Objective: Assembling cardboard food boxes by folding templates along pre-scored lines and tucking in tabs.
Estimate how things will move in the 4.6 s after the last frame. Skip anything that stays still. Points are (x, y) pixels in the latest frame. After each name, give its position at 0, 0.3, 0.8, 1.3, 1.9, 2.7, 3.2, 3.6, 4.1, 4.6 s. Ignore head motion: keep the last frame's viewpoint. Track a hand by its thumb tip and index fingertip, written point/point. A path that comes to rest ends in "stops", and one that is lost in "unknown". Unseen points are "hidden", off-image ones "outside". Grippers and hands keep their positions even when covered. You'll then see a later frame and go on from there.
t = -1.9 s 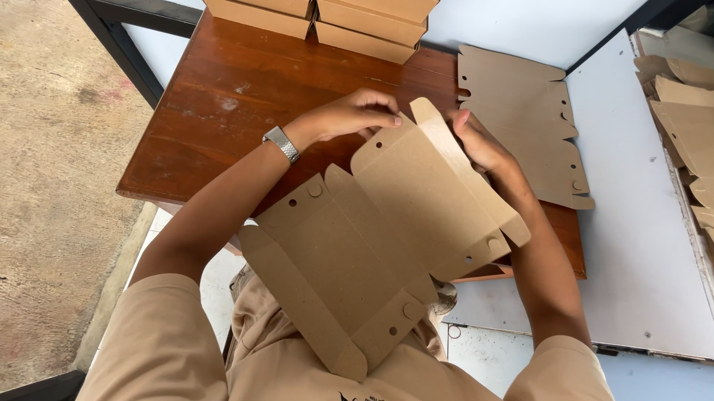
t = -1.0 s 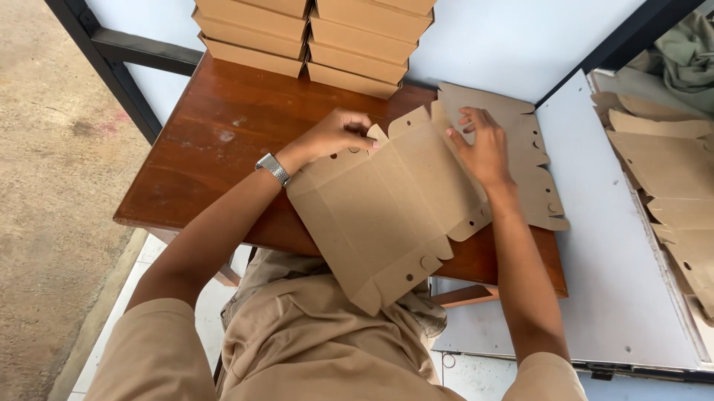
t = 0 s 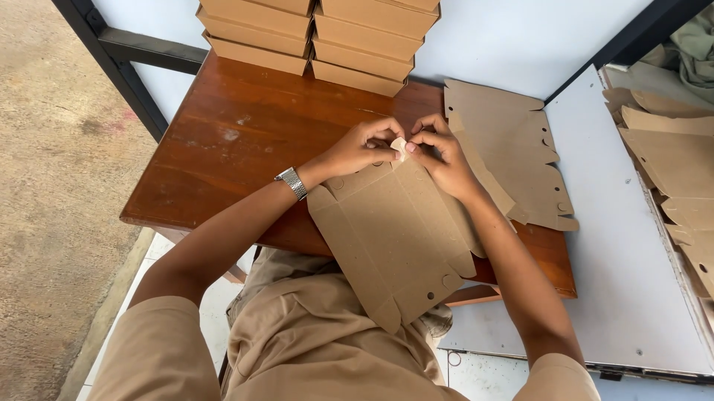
brown die-cut cardboard box template: (418, 217) (418, 225) (415, 225) (424, 221) (429, 218) (436, 220) (446, 207) (449, 210) (458, 212) (466, 206)
left hand: (402, 158)/(404, 142) (397, 158)/(402, 150) (403, 159)/(406, 151) (398, 157)/(397, 147) (394, 146)/(402, 148) (398, 153)/(399, 149) (391, 136)/(392, 135) (389, 126)/(393, 131) (401, 142)/(407, 138) (390, 132)/(393, 131)
right hand: (407, 145)/(408, 151) (401, 151)/(404, 155) (405, 152)/(406, 159) (409, 153)/(415, 155) (421, 141)/(427, 148) (404, 160)/(408, 152) (429, 135)/(432, 135) (431, 134)/(431, 127) (406, 147)/(409, 131) (418, 138)/(411, 125)

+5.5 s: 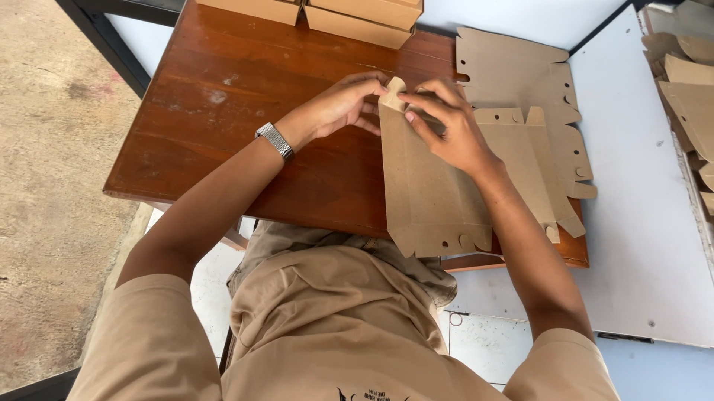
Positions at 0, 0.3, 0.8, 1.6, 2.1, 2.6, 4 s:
brown die-cut cardboard box template: (470, 178) (466, 169) (402, 144) (331, 122) (329, 121) stops
left hand: (388, 88)/(393, 92) (377, 104)/(382, 90) (391, 166)/(402, 132) (387, 147)/(389, 112) (409, 147)/(398, 85) (397, 130)/(395, 93) (396, 130)/(393, 93)
right hand: (407, 113)/(398, 97) (437, 115)/(432, 68) (530, 72)/(538, 39) (465, 108)/(459, 120) (431, 106)/(423, 114) (406, 124)/(404, 122) (411, 116)/(410, 116)

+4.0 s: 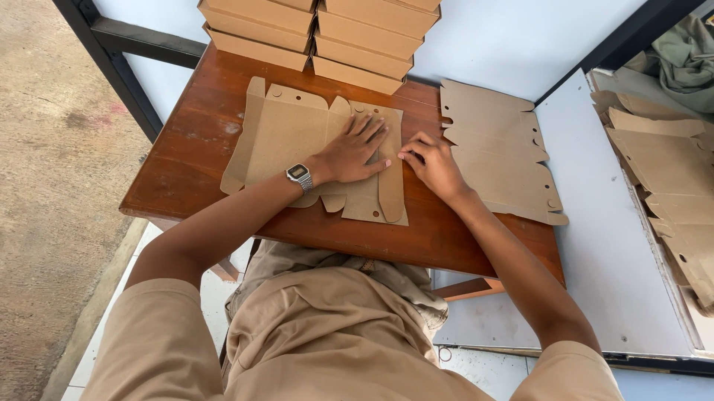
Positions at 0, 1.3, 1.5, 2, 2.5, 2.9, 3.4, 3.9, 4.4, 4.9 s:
brown die-cut cardboard box template: (325, 151) (328, 159) (351, 167) (357, 165) (358, 162) (345, 165) (334, 175) stops
left hand: (389, 164)/(386, 133) (398, 174)/(364, 138) (394, 162)/(376, 153) (371, 159)/(366, 128) (369, 161)/(363, 132) (360, 76)/(364, 91) (371, 159)/(370, 139) (369, 166)/(367, 150) stops
right hand: (402, 153)/(401, 153) (407, 159)/(410, 160) (411, 144)/(420, 151) (414, 153)/(424, 154) (425, 145)/(434, 135) (412, 148)/(394, 145) (379, 182)/(377, 178) (384, 158)/(384, 159) (386, 135)/(385, 136) (386, 154)/(385, 154)

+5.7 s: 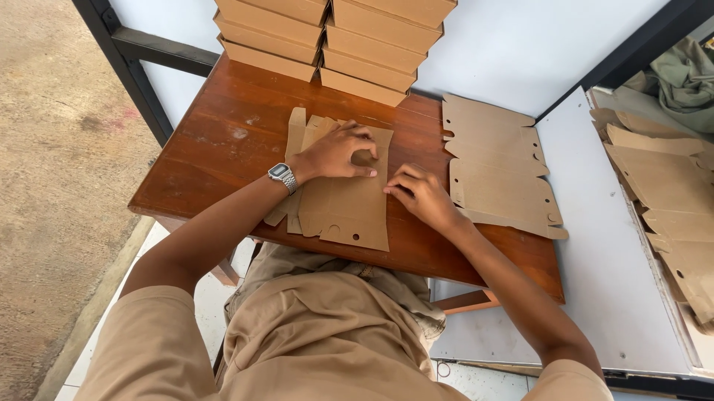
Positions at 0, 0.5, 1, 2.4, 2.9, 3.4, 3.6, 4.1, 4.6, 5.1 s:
brown die-cut cardboard box template: (337, 182) (337, 183) (338, 181) (362, 182) (372, 184) (345, 185) stops
left hand: (374, 175)/(371, 161) (374, 176)/(371, 162) (320, 114)/(296, 133) (318, 250)/(342, 219) (354, 215)/(375, 177) (359, 139)/(371, 113) (369, 184)/(382, 171) stops
right hand: (387, 187)/(388, 188) (385, 209)/(386, 212) (395, 169)/(398, 178) (502, 132)/(436, 136) (429, 155)/(419, 142) (381, 185)/(376, 173) (389, 182)/(389, 176) (403, 158)/(401, 157) (404, 156)/(404, 156) (398, 184)/(400, 185)

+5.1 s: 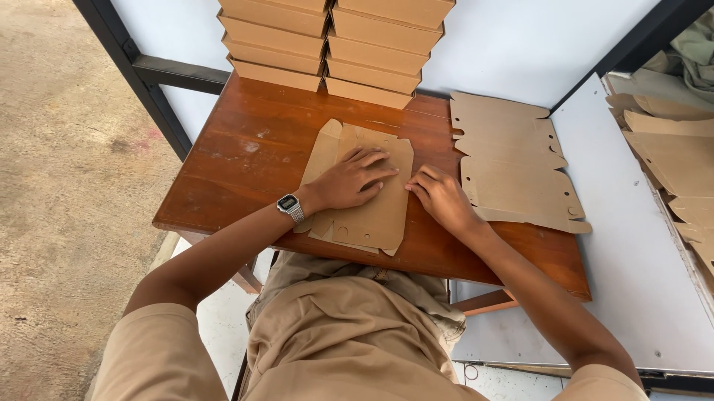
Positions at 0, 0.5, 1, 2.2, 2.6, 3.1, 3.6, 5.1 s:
brown die-cut cardboard box template: (358, 188) (358, 189) (358, 191) (326, 168) (321, 166) stops
left hand: (382, 185)/(397, 173) (381, 186)/(396, 174) (342, 145)/(334, 147) (417, 167)/(403, 140) (399, 173)/(400, 157) (401, 175)/(400, 157) (400, 187)/(399, 152) (400, 182)/(400, 146)
right hand: (410, 186)/(412, 187) (405, 216)/(406, 219) (406, 206)/(409, 202) (420, 169)/(415, 155) (379, 221)/(399, 213) (412, 281)/(421, 274) (421, 185)/(419, 183) (410, 145)/(408, 145)

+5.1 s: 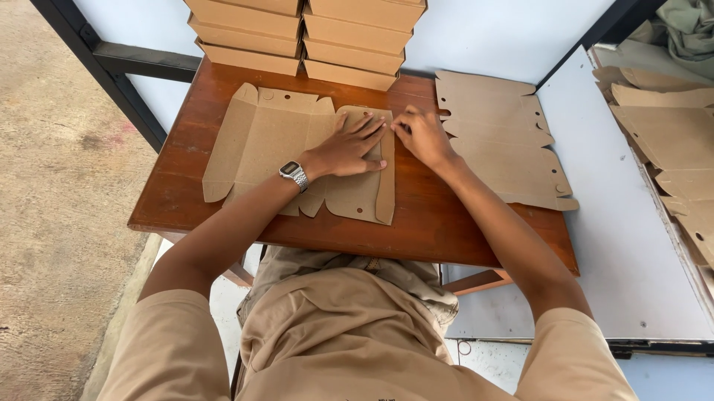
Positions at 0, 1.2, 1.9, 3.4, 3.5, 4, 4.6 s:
brown die-cut cardboard box template: (305, 153) (303, 151) (323, 162) (305, 188) stops
left hand: (387, 166)/(386, 128) (389, 165)/(385, 125) (349, 206)/(347, 189) (380, 130)/(387, 121) (386, 134)/(385, 133) (385, 137)/(383, 139) (384, 136)/(383, 138)
right hand: (396, 126)/(393, 126) (402, 185)/(401, 189) (464, 101)/(446, 115) (403, 137)/(397, 137) (400, 140)/(394, 140) (404, 134)/(403, 133) (403, 138)/(402, 134)

